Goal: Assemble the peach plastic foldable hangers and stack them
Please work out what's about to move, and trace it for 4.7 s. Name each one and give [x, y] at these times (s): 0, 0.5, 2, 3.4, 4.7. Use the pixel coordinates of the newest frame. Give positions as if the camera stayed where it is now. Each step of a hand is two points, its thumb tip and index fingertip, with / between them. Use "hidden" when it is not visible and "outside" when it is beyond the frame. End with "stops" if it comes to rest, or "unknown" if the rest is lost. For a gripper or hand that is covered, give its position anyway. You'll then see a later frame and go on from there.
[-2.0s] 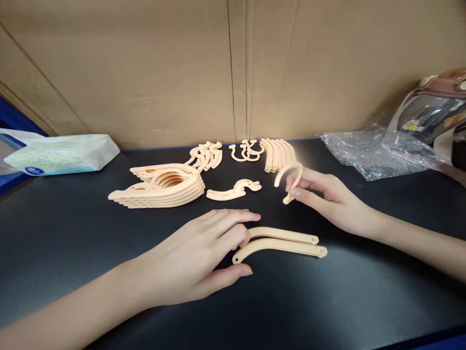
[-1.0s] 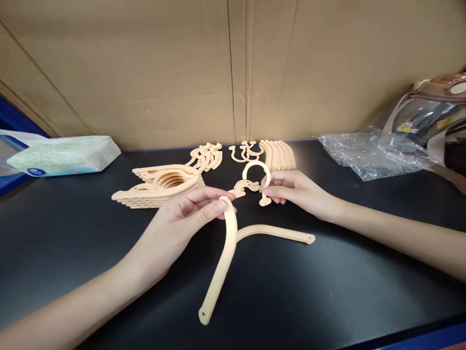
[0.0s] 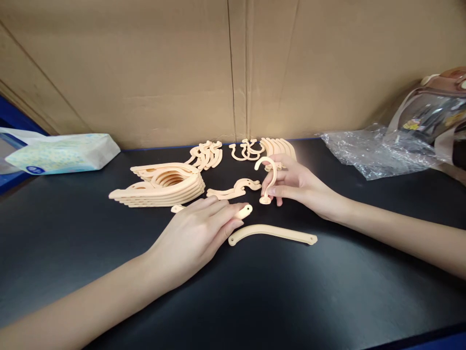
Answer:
peach plastic hanger hook: [272, 166] [269, 169] [266, 174] [268, 173] [259, 170]
curved peach hanger arm: [213, 210] [220, 216] [225, 214] [224, 216] [214, 227]
left hand: [240, 220]/[240, 223] [233, 220]/[244, 218] [230, 218]/[247, 218] [224, 220]/[247, 210] [228, 223]/[242, 207]
right hand: [266, 192]/[266, 166] [264, 191]/[262, 168] [263, 196]/[248, 165] [264, 195]/[253, 164] [261, 192]/[256, 194]

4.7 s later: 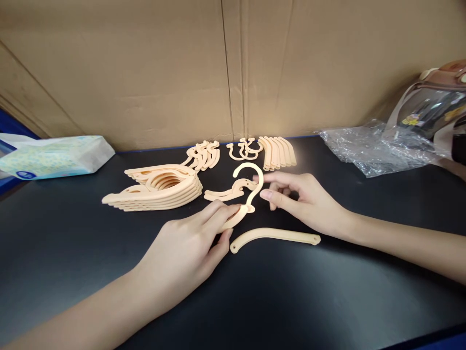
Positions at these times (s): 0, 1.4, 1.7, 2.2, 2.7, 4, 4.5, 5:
peach plastic hanger hook: [257, 171] [238, 176] [240, 180] [243, 181] [241, 181] [249, 180] [249, 180] [253, 184]
curved peach hanger arm: [212, 231] [204, 250] [202, 249] [200, 254] [199, 259] [207, 251] stops
curved peach hanger arm: [275, 233] [279, 219] [276, 215] [276, 209] [277, 215] [277, 224] stops
left hand: [225, 227]/[240, 210] [242, 204]/[245, 206] [244, 202]/[251, 208] [244, 209]/[248, 210] [248, 215]/[248, 221] [248, 221]/[253, 216] [249, 220]/[255, 214] [249, 223]/[255, 223]
right hand: [259, 194]/[254, 195] [260, 230]/[280, 230] [260, 221]/[269, 224] [258, 220]/[264, 215] [260, 225]/[262, 217] [261, 232]/[264, 224] [261, 231]/[264, 224] [264, 232]/[262, 228]

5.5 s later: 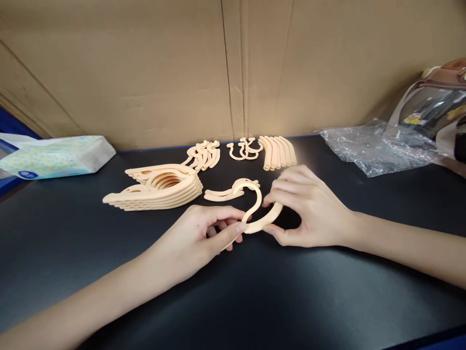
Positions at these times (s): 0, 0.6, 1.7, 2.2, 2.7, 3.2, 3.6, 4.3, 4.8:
peach plastic hanger hook: [256, 191] [254, 209] [268, 198] [268, 202] [269, 195] [269, 188] [270, 187] [272, 180] [270, 177]
curved peach hanger arm: [218, 251] hidden [272, 221] [273, 224] [272, 231] [275, 221] [273, 213] [276, 206] [275, 205]
curved peach hanger arm: [276, 211] [261, 195] [266, 187] [266, 194] [273, 198] [276, 178] [277, 175] [281, 170] [279, 167]
left hand: [250, 228]/[257, 231] [247, 229]/[257, 229] [246, 229]/[255, 220] [248, 232]/[255, 223] [221, 208]/[237, 200] [221, 207]/[232, 206] [222, 209]/[237, 202] [215, 215]/[232, 206] [230, 211]/[229, 198]
right hand: [265, 222]/[269, 210] [264, 219]/[255, 204] [289, 191]/[278, 198] [284, 191]/[277, 201] [260, 239]/[274, 233] [264, 228]/[271, 225] [264, 218]/[266, 215] [268, 209]/[262, 206] [264, 208]/[257, 201]

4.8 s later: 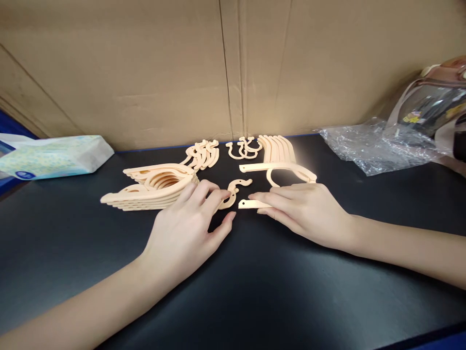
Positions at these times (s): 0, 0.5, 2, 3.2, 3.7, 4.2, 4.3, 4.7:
peach plastic hanger hook: [269, 176] [268, 177] [271, 177] [267, 179] [264, 186] [263, 191] stops
curved peach hanger arm: [273, 204] [273, 205] [274, 206] [273, 214] [271, 221] [271, 223] stops
curved peach hanger arm: [277, 166] [277, 167] [279, 166] [275, 166] [273, 173] [271, 178] stops
small peach hanger clip: [229, 202] [230, 206] [228, 204] [228, 223] [231, 230] [235, 235] stops
left hand: [228, 210]/[228, 197] [229, 208]/[228, 207] [222, 206]/[222, 223] [243, 224]/[229, 226] [245, 233]/[224, 235] [244, 234]/[223, 234] stops
right hand: [262, 207]/[255, 200] [262, 209]/[252, 201] [261, 210]/[256, 205] [261, 221]/[257, 212] [262, 228]/[255, 217] [263, 232]/[255, 221] stops

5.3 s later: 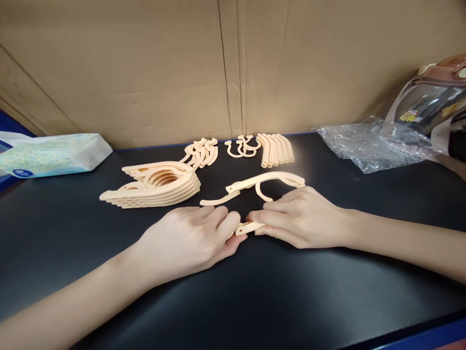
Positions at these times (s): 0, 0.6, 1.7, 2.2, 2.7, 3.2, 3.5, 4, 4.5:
peach plastic hanger hook: [258, 191] [258, 191] [257, 190] [251, 189] [249, 191] [252, 182] [255, 179] [251, 176] [255, 194]
curved peach hanger arm: [267, 223] [267, 222] [265, 222] [263, 217] [268, 226] [266, 218] [263, 211] [258, 215] [260, 209]
curved peach hanger arm: [266, 177] [266, 178] [262, 175] [258, 173] [255, 177] [260, 172] [262, 170] [263, 168] [261, 179]
small peach hanger clip: [232, 234] [231, 234] hidden hidden hidden [231, 192] [245, 191] [247, 208] [249, 201]
left hand: [240, 230]/[219, 238] [241, 233]/[219, 239] [244, 233]/[228, 240] [244, 233]/[224, 239] [231, 249]/[227, 254] [228, 230]/[242, 225] [208, 216]/[241, 209] [244, 227]/[242, 209] [235, 215]/[239, 203]
right hand: [259, 229]/[252, 220] [258, 228]/[252, 219] [258, 231]/[250, 219] [265, 201]/[269, 204] [266, 183]/[257, 188] [277, 178]/[262, 184] [277, 175]/[262, 180] [274, 177]/[260, 179] [277, 183]/[270, 186]

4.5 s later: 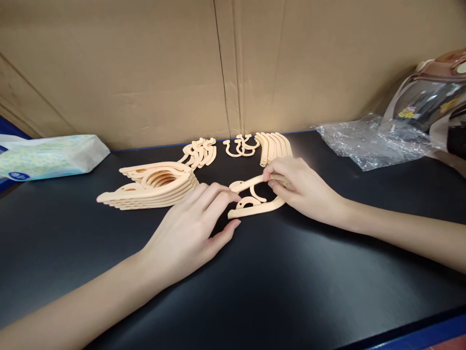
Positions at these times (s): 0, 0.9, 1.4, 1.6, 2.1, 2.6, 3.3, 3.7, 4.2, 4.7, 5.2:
peach plastic hanger hook: [253, 193] [262, 210] [253, 216] [241, 229] [236, 216] [235, 215] [234, 214] [231, 214] [231, 215] [232, 215] hidden
curved peach hanger arm: [259, 209] [276, 229] [254, 254] [234, 258] [216, 221] [213, 217] [217, 209] [216, 207] [216, 207] [213, 199] [215, 201]
curved peach hanger arm: [260, 179] [271, 197] [274, 224] [261, 241] [244, 240] [240, 236] [234, 230] [231, 226] [231, 229] [234, 258] [241, 254]
small peach hanger clip: [248, 201] [250, 210] [243, 215] [239, 211] [235, 206] [234, 205] [237, 204] [235, 205] [235, 206] [231, 197] hidden
small peach hanger clip: [232, 188] [232, 188] [232, 188] [232, 188] [232, 188] [250, 193] [273, 205] [281, 209] [275, 202] [275, 202] [284, 206]
left hand: [234, 215]/[238, 203] [244, 235]/[252, 218] [247, 232]/[246, 212] [240, 232]/[240, 217] [235, 215]/[233, 203] [233, 213]/[232, 202] [223, 210]/[232, 206] [216, 211]/[227, 211] [217, 208]/[227, 211] [207, 207]/[224, 201] [249, 245]/[246, 231]
right hand: [276, 182]/[268, 185] [262, 197]/[251, 187] [276, 261]/[242, 208] [263, 266]/[240, 220] [264, 196]/[251, 192] [266, 194]/[257, 193] [304, 217]/[305, 227] [299, 211]/[317, 230] [263, 218]/[268, 218] [296, 197]/[279, 216] [283, 217]/[288, 220]

